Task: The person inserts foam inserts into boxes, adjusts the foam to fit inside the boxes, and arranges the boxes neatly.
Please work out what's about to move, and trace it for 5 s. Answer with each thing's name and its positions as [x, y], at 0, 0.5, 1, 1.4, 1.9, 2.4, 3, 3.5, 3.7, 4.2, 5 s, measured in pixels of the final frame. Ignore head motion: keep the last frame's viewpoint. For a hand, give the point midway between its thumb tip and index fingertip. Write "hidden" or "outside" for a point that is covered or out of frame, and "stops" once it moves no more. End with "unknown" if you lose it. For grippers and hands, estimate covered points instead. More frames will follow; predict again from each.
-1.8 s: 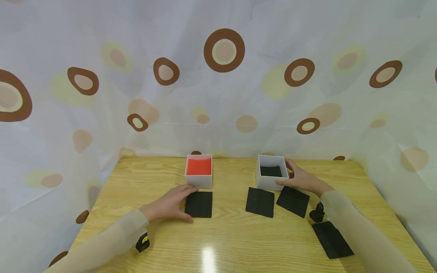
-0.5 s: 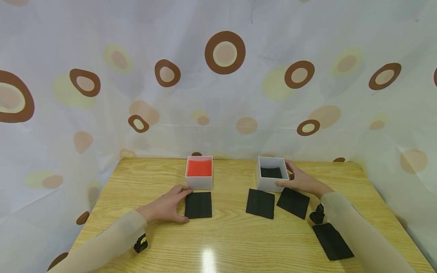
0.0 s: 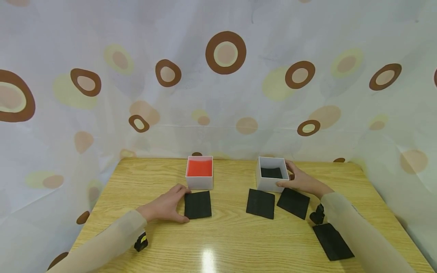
black square foam insert: [198, 205] [202, 205] [229, 205] [251, 194] [267, 170] [273, 167] [273, 168] [273, 168] [273, 168] [273, 169] [279, 169]
left hand: [197, 203] [200, 202] [225, 202] [245, 190] [261, 169] [268, 164] [270, 164] [267, 164] [266, 167] [269, 173] [280, 173]

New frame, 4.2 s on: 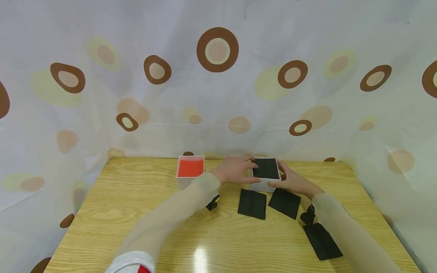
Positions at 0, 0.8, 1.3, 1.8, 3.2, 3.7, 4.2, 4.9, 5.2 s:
left hand: [261, 173] [272, 173] [262, 175] [269, 179] [265, 172] [266, 172] [263, 179] [249, 201] [250, 199]

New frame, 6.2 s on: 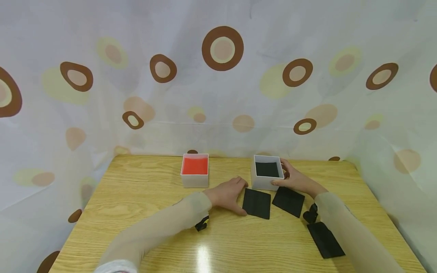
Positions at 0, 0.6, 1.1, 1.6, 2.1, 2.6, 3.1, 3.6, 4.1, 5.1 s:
black square foam insert: [257, 204] [256, 203] [258, 205] [256, 208] [254, 208] [253, 210] [252, 210] [251, 209] [261, 199] [269, 166]
left hand: [251, 197] [251, 197] [253, 197] [252, 201] [250, 202] [250, 203] [249, 205] [249, 205] [258, 194] [266, 166]

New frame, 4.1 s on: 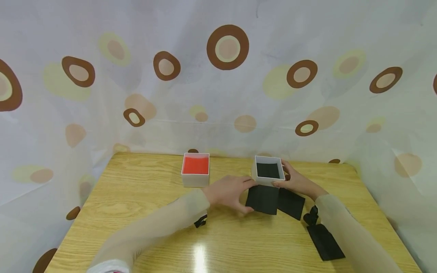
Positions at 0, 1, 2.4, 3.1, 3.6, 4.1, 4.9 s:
black square foam insert: [262, 199] [271, 167] [275, 168] stops
left hand: [259, 195] [267, 167] [276, 179] [268, 178] [277, 180] [281, 176] [280, 177]

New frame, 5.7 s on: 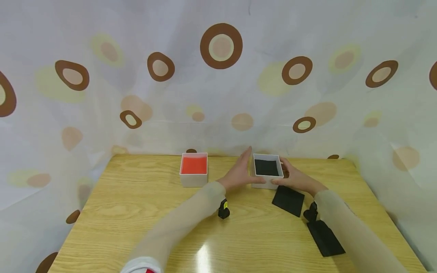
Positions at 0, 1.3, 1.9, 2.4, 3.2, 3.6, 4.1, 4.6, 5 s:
black square foam insert: [326, 239] [326, 239] [326, 239] [326, 239] [325, 235] [319, 236] [320, 233] [320, 230] [320, 214]
right hand: [275, 167] [295, 180] [329, 225] [334, 231] [325, 229] [325, 231] [327, 232] [328, 228] [329, 215]

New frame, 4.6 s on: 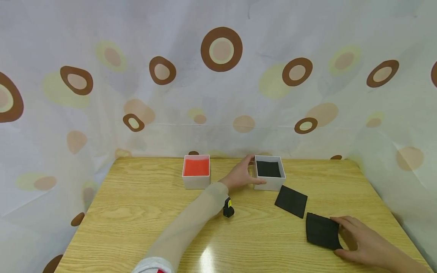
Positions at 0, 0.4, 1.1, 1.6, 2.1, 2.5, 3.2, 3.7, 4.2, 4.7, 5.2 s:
black square foam insert: [323, 231] [323, 215] [310, 192] [297, 177] [285, 167] [276, 166] [270, 166] stops
right hand: [331, 229] [333, 217] [320, 194] [309, 178] [296, 168] [288, 164] [280, 162] [278, 164] [283, 166] [281, 172] [279, 174]

